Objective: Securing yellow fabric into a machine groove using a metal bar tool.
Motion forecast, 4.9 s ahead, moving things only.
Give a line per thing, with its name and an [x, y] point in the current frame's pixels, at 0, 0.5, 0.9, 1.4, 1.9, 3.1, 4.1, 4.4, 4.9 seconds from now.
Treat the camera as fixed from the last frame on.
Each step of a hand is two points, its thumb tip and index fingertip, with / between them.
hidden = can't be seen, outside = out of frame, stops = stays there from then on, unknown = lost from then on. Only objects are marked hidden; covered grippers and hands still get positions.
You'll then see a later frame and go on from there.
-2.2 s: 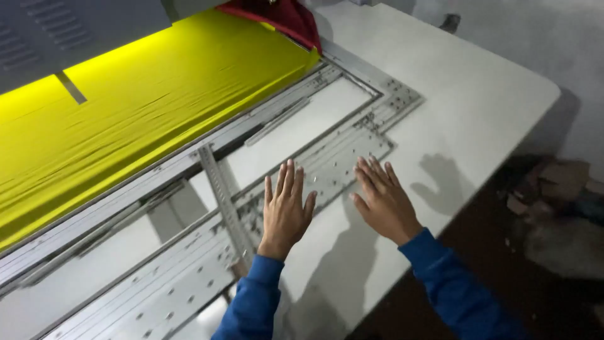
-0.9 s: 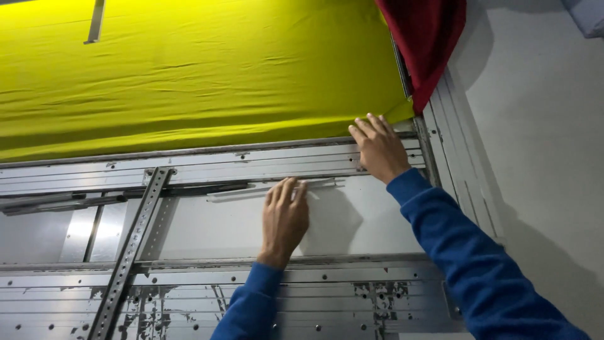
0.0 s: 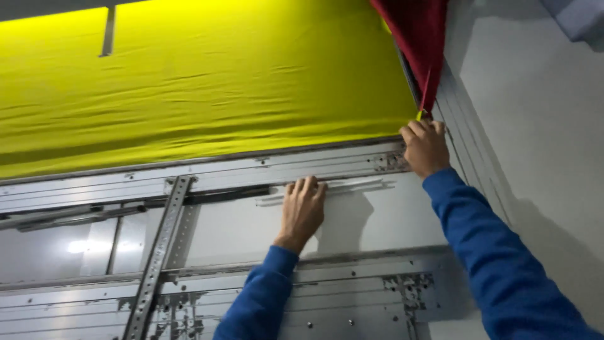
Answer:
white clamp strip: [324, 192] [340, 151] [352, 125] [355, 123] [355, 123] [355, 123] [368, 142] [367, 141] [377, 140]
left hand: [320, 197]/[324, 187] [345, 153]/[346, 145] [349, 134]/[365, 126] [355, 145]/[354, 142] [317, 147]/[320, 140] [319, 154]/[323, 150] [315, 156]/[321, 153] [317, 153]/[325, 151] [330, 153]/[330, 148]
right hand: [412, 140]/[404, 136] [414, 138]/[409, 132] [418, 138]/[414, 138] [420, 135]/[414, 133] [422, 135]/[417, 137] [332, 151]/[327, 148] [339, 115]/[347, 127] [344, 115]/[348, 124] [338, 120]/[356, 103]

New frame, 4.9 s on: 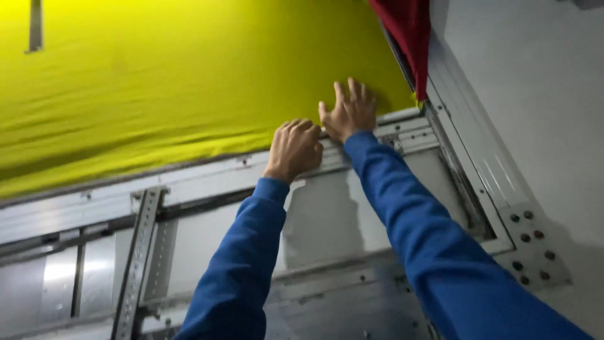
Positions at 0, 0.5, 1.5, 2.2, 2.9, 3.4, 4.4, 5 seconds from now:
black clamp strip: [193, 208] [193, 208] [193, 208] [193, 208] [193, 208] [193, 208] [258, 190] [239, 134]
left hand: [317, 143]/[316, 139] [323, 100]/[314, 80] [318, 108]/[310, 82] [315, 107]/[309, 90] [322, 110]/[317, 101] [261, 149]/[261, 134] [210, 150]/[215, 151] [204, 154]/[202, 144]
right hand: [321, 106]/[338, 85] [320, 104]/[336, 87] [334, 98]/[339, 99] [315, 87]/[320, 98] [318, 82]/[330, 84] [259, 149]/[258, 130] [268, 189]/[264, 186] [235, 135]/[231, 132]

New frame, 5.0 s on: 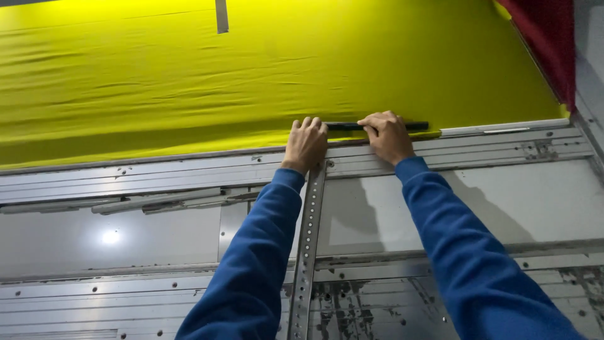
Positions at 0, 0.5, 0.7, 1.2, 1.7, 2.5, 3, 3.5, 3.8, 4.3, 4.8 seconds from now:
black clamp strip: [370, 126] [372, 127] [372, 127] [372, 127] [372, 127] [369, 129] [380, 142] [384, 144] [386, 141] [390, 140] [383, 141]
left hand: [321, 141]/[322, 132] [318, 131]/[315, 132] [319, 132]/[320, 134] [319, 138]/[320, 136] [323, 137]/[323, 135] [332, 167]/[329, 155] [322, 157]/[325, 154] [324, 153]/[328, 154] [350, 142]/[341, 138] [346, 113]/[336, 95] [340, 117]/[335, 96]
right hand: [365, 126]/[359, 123] [337, 143]/[333, 133] [335, 144]/[331, 141] [337, 143]/[333, 144] [337, 137]/[331, 131] [340, 117]/[343, 124] [349, 117]/[356, 133] [350, 121]/[362, 113] [351, 121]/[362, 102] [350, 116]/[363, 101] [380, 96]/[380, 122]

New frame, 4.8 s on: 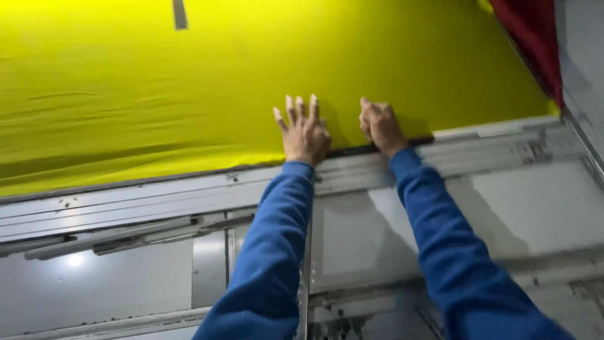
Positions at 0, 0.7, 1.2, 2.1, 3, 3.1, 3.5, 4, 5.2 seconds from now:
black clamp strip: [372, 148] [374, 134] [396, 137] stops
worn metal clamp strip: [172, 234] [172, 234] [180, 244] [270, 146] [240, 142] [240, 142] [237, 146] [248, 158] [242, 162]
left hand: [322, 121]/[315, 98] [235, 158]/[242, 148] [206, 158]/[211, 151] [203, 160]/[206, 161] [194, 161]/[200, 153] [195, 163]/[201, 156] [197, 176]/[202, 171] [191, 178]/[196, 172] [212, 135]/[208, 104]
right hand: [364, 97]/[365, 125] [304, 121]/[329, 112] [216, 233]/[208, 213] [284, 148]/[277, 139] [208, 154]/[204, 155] [208, 158]/[203, 158] [202, 141]/[203, 142] [221, 129]/[231, 147] [211, 111]/[211, 123]

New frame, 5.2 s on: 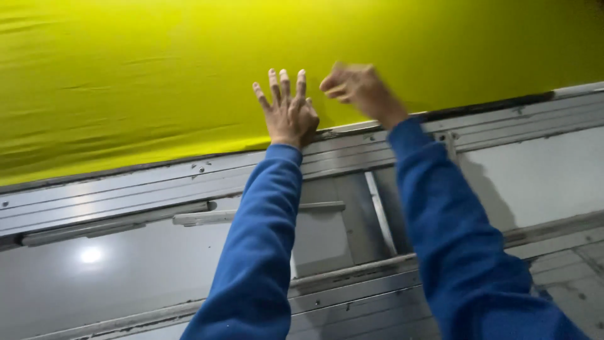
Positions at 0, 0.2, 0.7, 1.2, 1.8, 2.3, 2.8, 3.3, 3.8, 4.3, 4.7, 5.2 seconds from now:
white clamp strip: [259, 212] [259, 212] [259, 212] [259, 212] [214, 123] [199, 128] [199, 128] [226, 133] [226, 146] [223, 150] stops
left hand: [308, 103]/[303, 71] [306, 103]/[300, 73] [312, 106]/[301, 83] [186, 153]/[191, 143] [186, 146]/[192, 145] [180, 151]/[173, 146] [179, 154]/[182, 153] [179, 167]/[184, 160] [165, 167]/[167, 165] [172, 115]/[168, 97] [174, 118]/[162, 93] [183, 119]/[172, 94]
right hand: [334, 72]/[325, 87] [455, 26]/[414, 59] [336, 93]/[342, 78] [270, 219]/[267, 189] [227, 124]/[220, 112] [193, 142]/[186, 141] [179, 151]/[178, 154] [184, 103]/[202, 120] [182, 121]/[200, 102] [185, 124]/[197, 107] [156, 82]/[156, 105] [191, 119]/[204, 119]

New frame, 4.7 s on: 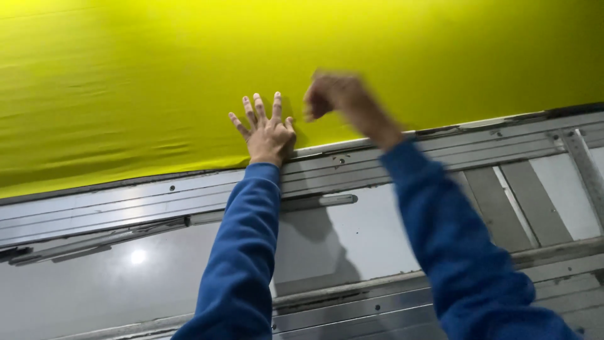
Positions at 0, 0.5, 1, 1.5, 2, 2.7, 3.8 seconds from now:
white clamp strip: [342, 146] [341, 146] [359, 142] [336, 146] stops
light grey clamp strip: [276, 208] [276, 208] [276, 208] [276, 208] [254, 168] [212, 139] [238, 156]
left hand: [289, 118]/[278, 95] [292, 119]/[282, 96] [259, 157]/[257, 139] [202, 163]/[203, 161] [178, 158]/[181, 157] [177, 163]/[183, 154] [172, 180]/[179, 177]
right hand: [315, 79]/[307, 100] [305, 118]/[316, 118] [323, 113]/[332, 98] [285, 215]/[283, 187] [262, 170]/[252, 164] [181, 156]/[180, 156] [198, 125]/[209, 144]

